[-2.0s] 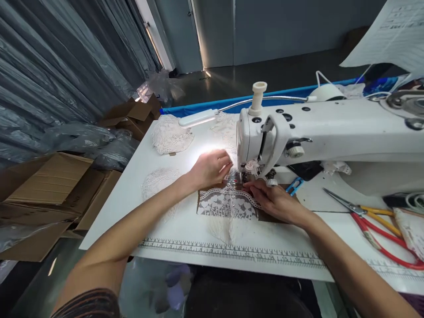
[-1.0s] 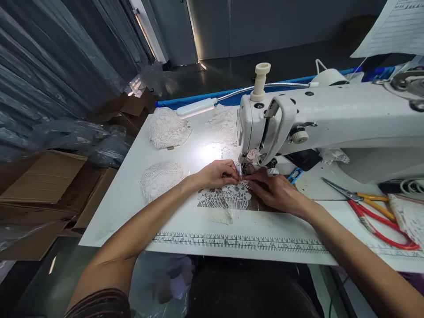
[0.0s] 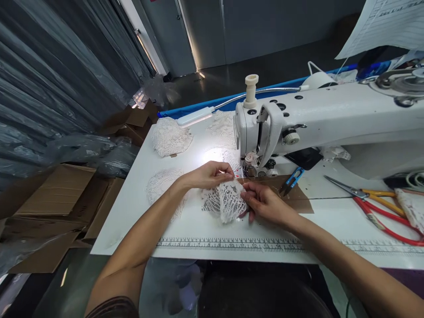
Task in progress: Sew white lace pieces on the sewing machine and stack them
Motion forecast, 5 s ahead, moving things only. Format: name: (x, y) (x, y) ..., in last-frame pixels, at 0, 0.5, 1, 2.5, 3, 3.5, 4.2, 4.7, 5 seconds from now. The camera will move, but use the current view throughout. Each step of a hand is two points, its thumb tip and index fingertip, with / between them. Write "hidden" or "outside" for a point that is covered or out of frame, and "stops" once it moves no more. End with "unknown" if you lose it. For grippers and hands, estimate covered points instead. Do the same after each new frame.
white lace piece: (227, 200) (236, 195) (234, 189) (235, 191) (235, 188) (235, 188) (235, 186) (236, 183) (235, 182)
left hand: (237, 179)/(234, 183) (237, 209)/(237, 200) (240, 194)/(239, 195) (245, 203)/(241, 188) (242, 198)/(240, 186) (242, 199)/(241, 184) (240, 187)/(244, 179) stops
right hand: (239, 194)/(240, 198) (258, 184)/(251, 180) (256, 187)/(245, 177) (261, 200)/(246, 195) (260, 200)/(246, 195) (260, 200)/(246, 194) (257, 198)/(243, 192) stops

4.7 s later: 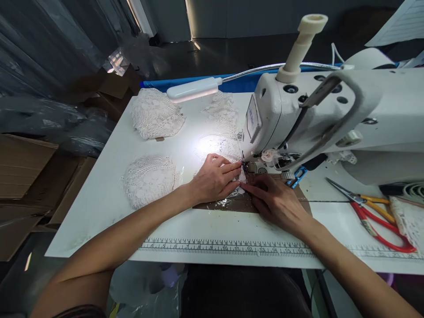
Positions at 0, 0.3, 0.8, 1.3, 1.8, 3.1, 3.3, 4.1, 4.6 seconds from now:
white lace piece: (233, 179) (233, 179) (234, 175) (233, 174) (233, 173) (232, 170) (234, 169) (233, 167) (231, 165)
left hand: (241, 183)/(243, 173) (240, 183)/(243, 173) (241, 183)/(244, 174) (241, 184)/(245, 175) (241, 184)/(244, 179) (237, 176)/(238, 176) (238, 183)/(239, 182) stops
right hand: (256, 195)/(241, 186) (256, 195)/(242, 186) (254, 195)/(241, 186) (255, 195)/(241, 187) (255, 196)/(241, 186) (267, 181)/(268, 184) (265, 183)/(262, 182) (290, 183)/(273, 175) (299, 186)/(285, 176)

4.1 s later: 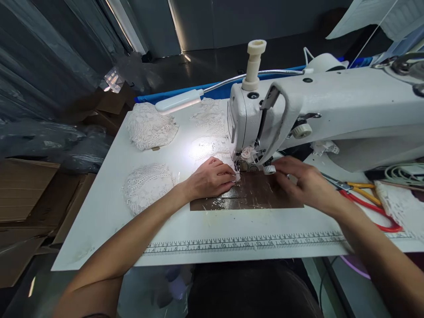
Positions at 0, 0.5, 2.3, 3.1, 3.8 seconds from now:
right hand: (277, 177)/(262, 171) (288, 180)/(276, 172) (255, 176)/(245, 174) (248, 189)/(237, 180) (247, 186)/(236, 178)

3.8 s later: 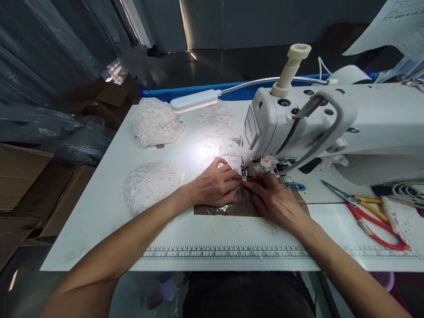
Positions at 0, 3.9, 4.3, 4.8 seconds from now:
white lace piece: hidden (224, 225) (234, 230) (222, 198)
left hand: (236, 190)/(241, 187) (230, 213)/(229, 201) (239, 207)/(243, 198) (211, 172)/(213, 167)
right hand: (255, 193)/(244, 183) (288, 295)/(274, 265) (248, 222)/(234, 207) (245, 196)/(242, 193)

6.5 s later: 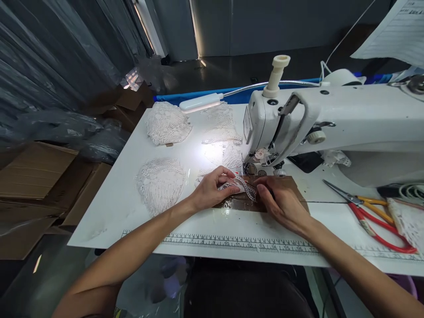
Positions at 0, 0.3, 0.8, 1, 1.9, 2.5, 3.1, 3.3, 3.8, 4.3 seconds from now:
left hand: (241, 190)/(236, 180) (240, 190)/(235, 173) (238, 191)/(233, 172) (239, 190)/(233, 172) (231, 177)/(229, 178) (237, 209)/(241, 205) (239, 195)/(244, 182) (241, 187)/(245, 183) (242, 192)/(244, 192) (242, 191)/(245, 189)
right hand: (258, 190)/(254, 188) (248, 187)/(247, 192) (243, 186)/(248, 196) (240, 186)/(244, 192) (267, 187)/(261, 184) (253, 189)/(254, 191) (253, 187)/(253, 188) (252, 191)/(248, 189) (262, 181)/(254, 180) (255, 189)/(244, 179)

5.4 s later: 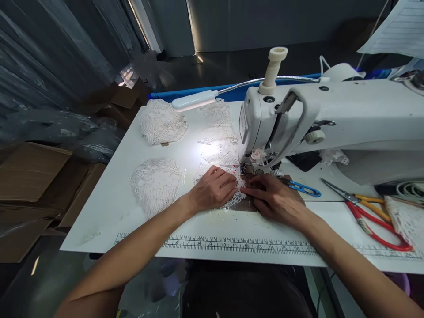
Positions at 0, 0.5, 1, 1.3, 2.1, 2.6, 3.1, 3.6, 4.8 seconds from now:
white lace piece: (230, 188) (230, 189) (229, 184) (229, 182) (229, 179) (228, 177) (228, 176) (228, 174) (226, 170)
left hand: (237, 189)/(237, 186) (238, 191)/(241, 182) (236, 185)/(240, 177) (236, 185)/(241, 177) (237, 186)/(242, 177) (237, 186)/(242, 177) (237, 185)/(242, 176) (236, 185)/(241, 176) (238, 182)/(241, 173)
right hand: (255, 198)/(242, 192) (254, 199)/(241, 192) (252, 197)/(240, 187) (253, 196)/(241, 187) (253, 197)/(241, 188) (252, 196)/(240, 187) (252, 195)/(238, 184) (251, 194)/(238, 185) (252, 191)/(240, 181)

